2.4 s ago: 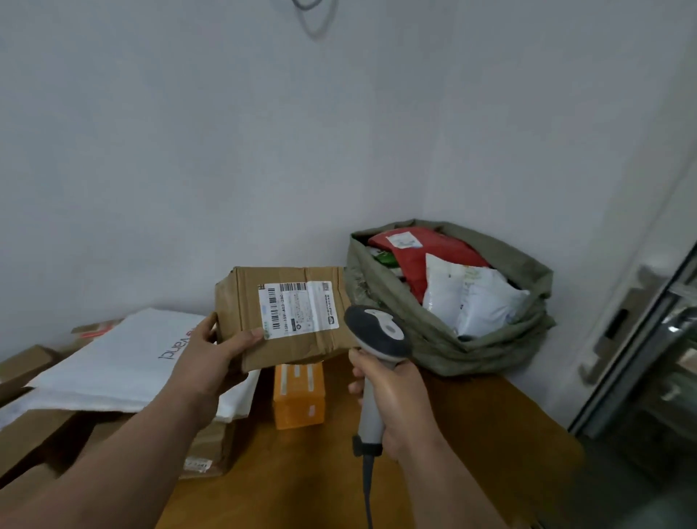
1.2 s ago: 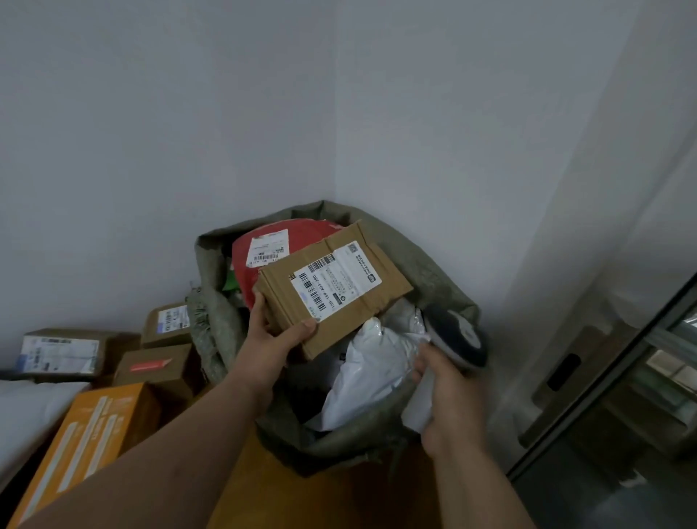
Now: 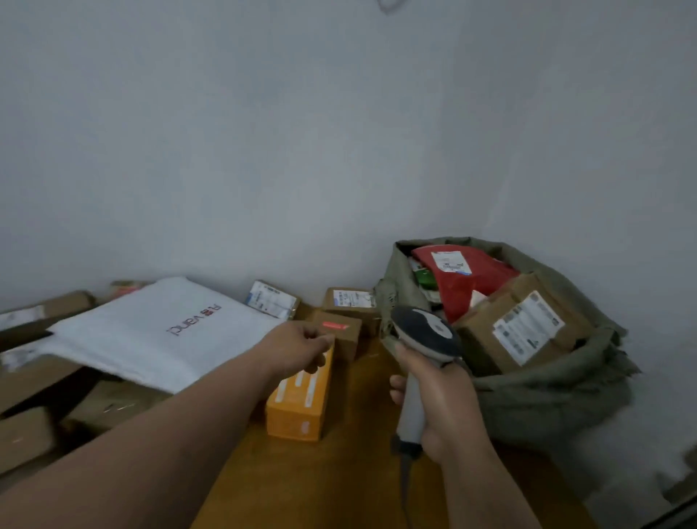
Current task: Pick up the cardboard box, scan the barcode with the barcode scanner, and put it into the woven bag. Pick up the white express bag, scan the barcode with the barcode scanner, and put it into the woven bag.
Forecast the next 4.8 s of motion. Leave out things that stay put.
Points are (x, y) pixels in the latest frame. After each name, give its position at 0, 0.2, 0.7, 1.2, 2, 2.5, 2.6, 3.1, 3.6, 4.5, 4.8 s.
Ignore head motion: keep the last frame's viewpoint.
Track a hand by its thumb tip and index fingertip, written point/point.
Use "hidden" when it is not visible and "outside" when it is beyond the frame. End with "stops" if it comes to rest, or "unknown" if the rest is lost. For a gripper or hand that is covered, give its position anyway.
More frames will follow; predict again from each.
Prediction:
grey barcode scanner: (419, 365) (290, 383) (232, 365) (252, 351) (202, 350) (103, 452) (100, 454) (87, 442) (28, 474) (23, 514) (94, 507)
white bubble mailer: (169, 329) (169, 329) (204, 350) (200, 367) (199, 360) (161, 459) (161, 463) (176, 441) (180, 422) (194, 409) (207, 408)
left hand: (332, 334)/(332, 347) (182, 366)/(185, 377) (114, 375)/(108, 342) (167, 350)/(181, 326) outside/(14, 295) outside outside outside outside outside outside/(9, 404)
right hand: (391, 347)/(400, 346) (258, 366)/(267, 373) (205, 356)/(216, 361) (235, 338)/(241, 340) (170, 331)/(188, 335) (66, 437)/(92, 431) (63, 442)/(89, 436) (55, 425)/(62, 440) outside/(4, 472) outside (52, 479)/(59, 501)

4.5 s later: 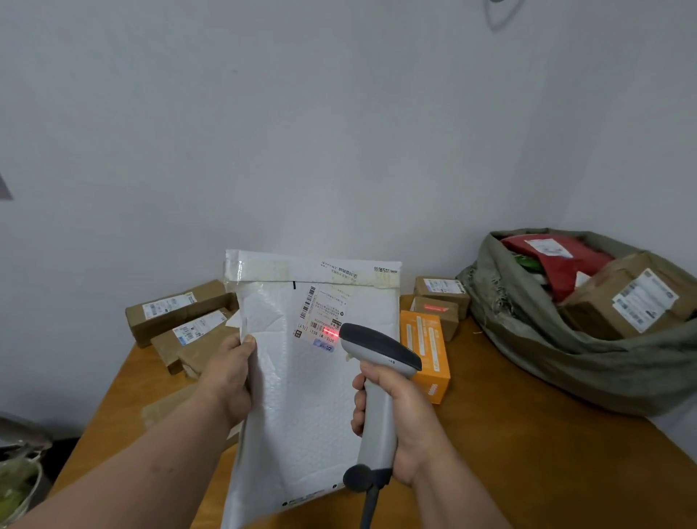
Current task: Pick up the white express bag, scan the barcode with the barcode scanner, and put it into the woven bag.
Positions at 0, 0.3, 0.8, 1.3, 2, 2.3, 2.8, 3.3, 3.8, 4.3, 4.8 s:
grey barcode scanner: (379, 390) (415, 391) (573, 402) (659, 345) outside outside outside outside (695, 253) (639, 236) (600, 258)
white bubble mailer: (310, 382) (332, 382) (426, 371) (484, 269) (546, 228) (565, 239) (584, 251) (557, 265) (557, 266) (577, 262) (577, 262)
left hand: (255, 339)/(266, 336) (284, 337)/(296, 338) (395, 325)/(408, 326) (459, 253)/(458, 249) (551, 221)/(535, 218) (591, 230)/(578, 229) (641, 235)/(624, 221) (642, 274)/(626, 259) (668, 275)/(657, 280) (533, 275)/(518, 283) (514, 253)/(513, 256)
right hand: (354, 371)/(348, 387) (388, 371)/(385, 389) (546, 381)/(536, 391) (632, 320)/(635, 319) outside/(691, 236) outside/(691, 244) outside/(694, 268) outside (676, 247)/(679, 254) (621, 231)/(620, 231) (587, 254)/(588, 263)

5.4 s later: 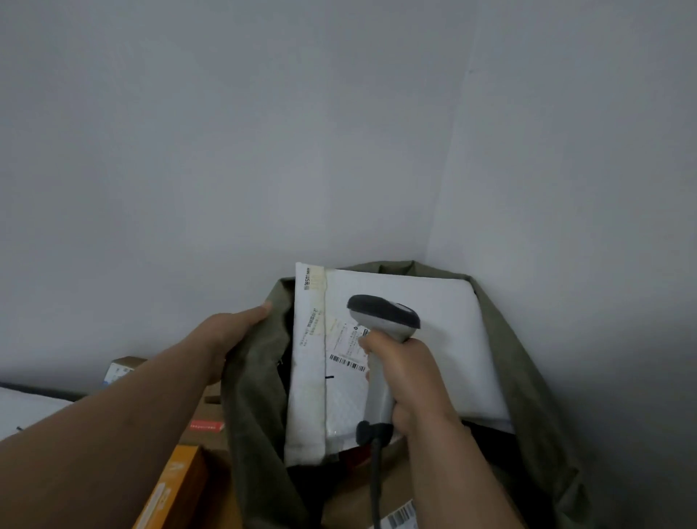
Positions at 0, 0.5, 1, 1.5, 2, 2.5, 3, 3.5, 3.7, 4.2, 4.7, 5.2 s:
grey barcode scanner: (381, 349) (394, 359) (389, 355) outside outside outside outside outside outside outside outside outside
white wrinkled padded mailer: (24, 412) (24, 412) (24, 412) (24, 412) (24, 412) outside outside outside outside outside outside outside
green woven bag: (403, 409) (405, 377) (409, 400) (277, 426) stops
left hand: (278, 308)/(268, 333) (258, 203)/(261, 199) (292, 379)/(270, 373) (17, 484)/(31, 456) outside outside outside outside outside outside outside outside
right hand: (357, 343)/(361, 351) (373, 344)/(371, 353) (361, 345)/(358, 351) outside outside outside outside outside outside outside outside outside

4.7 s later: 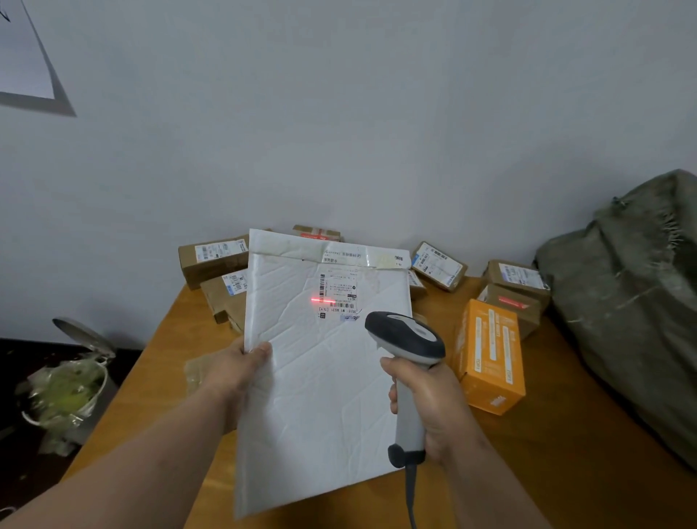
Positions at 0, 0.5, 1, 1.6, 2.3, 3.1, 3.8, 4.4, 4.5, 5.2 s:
grey barcode scanner: (406, 373) (410, 378) (424, 377) outside outside outside outside outside outside outside
white wrinkled padded mailer: (327, 369) (325, 372) (334, 354) (634, 189) outside outside outside outside outside outside
green woven bag: (629, 305) (629, 305) (629, 305) (629, 305) outside outside (627, 330) (633, 332) (653, 337) (664, 362)
left hand: (270, 340)/(270, 337) (272, 343)/(271, 339) (282, 320)/(285, 320) (532, 182)/(530, 170) outside outside outside outside outside outside
right hand: (380, 363)/(388, 363) (381, 367)/(389, 368) (395, 364)/(404, 359) outside outside outside outside outside outside outside

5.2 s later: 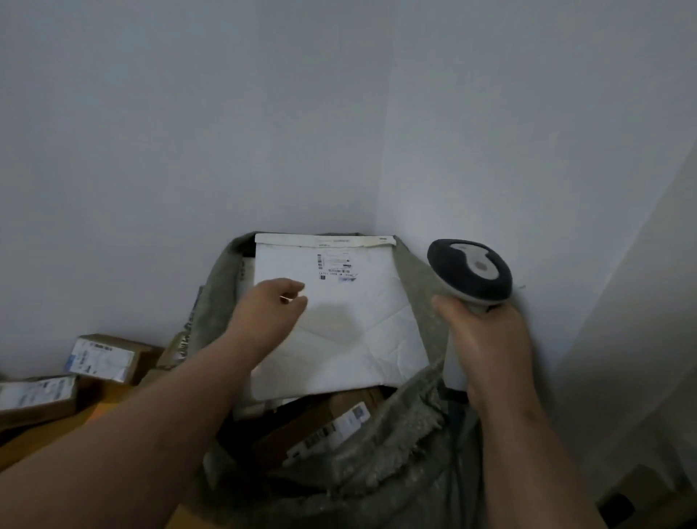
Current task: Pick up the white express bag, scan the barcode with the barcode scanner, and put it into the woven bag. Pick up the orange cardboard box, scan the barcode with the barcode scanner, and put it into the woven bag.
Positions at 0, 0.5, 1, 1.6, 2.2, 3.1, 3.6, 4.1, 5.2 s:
grey barcode scanner: (465, 303) (297, 364) outside (2, 514) (29, 500) outside outside outside outside
orange cardboard box: (98, 417) (98, 417) (98, 417) (98, 417) outside outside outside outside outside
green woven bag: (338, 398) (380, 375) stops
left hand: (303, 297)/(302, 284) (136, 358)/(124, 339) outside outside (1, 496)/(13, 498) outside outside outside outside
right hand: (435, 296)/(445, 294) (256, 357)/(265, 346) outside outside outside/(5, 498) outside outside outside outside

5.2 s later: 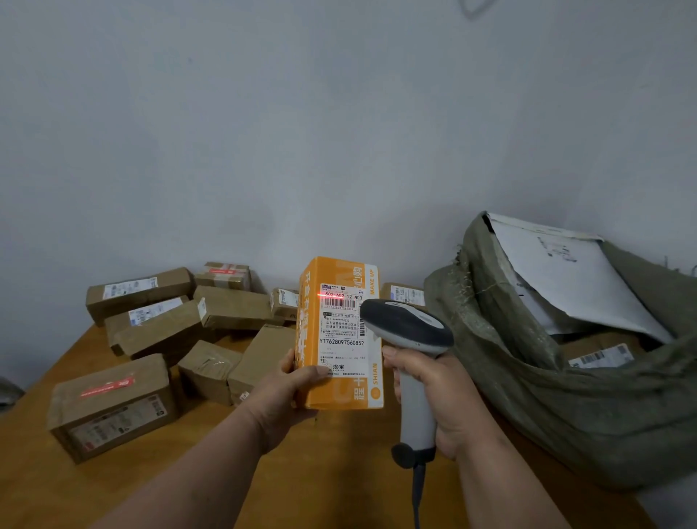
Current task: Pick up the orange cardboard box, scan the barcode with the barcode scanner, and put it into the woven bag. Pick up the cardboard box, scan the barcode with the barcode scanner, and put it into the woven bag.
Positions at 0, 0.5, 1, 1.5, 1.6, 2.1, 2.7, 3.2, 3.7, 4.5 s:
grey barcode scanner: (412, 365) (419, 368) (473, 359) (614, 339) (646, 346) (685, 337) (594, 317) (375, 342) (318, 362) (290, 347)
orange cardboard box: (340, 333) (341, 331) (379, 305) (512, 226) (551, 226) (585, 286) (585, 278) (585, 278) hidden hidden
plain brown cardboard box: (261, 360) (261, 360) (261, 360) (261, 360) (261, 360) (261, 360) (261, 360) (261, 360) (275, 363) (265, 357)
left hand: (335, 374)/(320, 345) (338, 372)/(322, 343) (385, 339)/(363, 319) (531, 261)/(480, 213) (552, 262)/(512, 197) (592, 288)/(591, 258) (502, 263)/(489, 249) (271, 341)/(260, 329) (255, 359)/(240, 350) (244, 358)/(237, 362)
right hand: (380, 355)/(376, 348) (389, 353)/(391, 355) (445, 341)/(449, 341) (583, 320)/(582, 329) (614, 327)/(616, 336) (657, 321)/(653, 325) (567, 305)/(564, 310) (350, 333)/(355, 341) (297, 350)/(303, 355) (269, 344)/(269, 341)

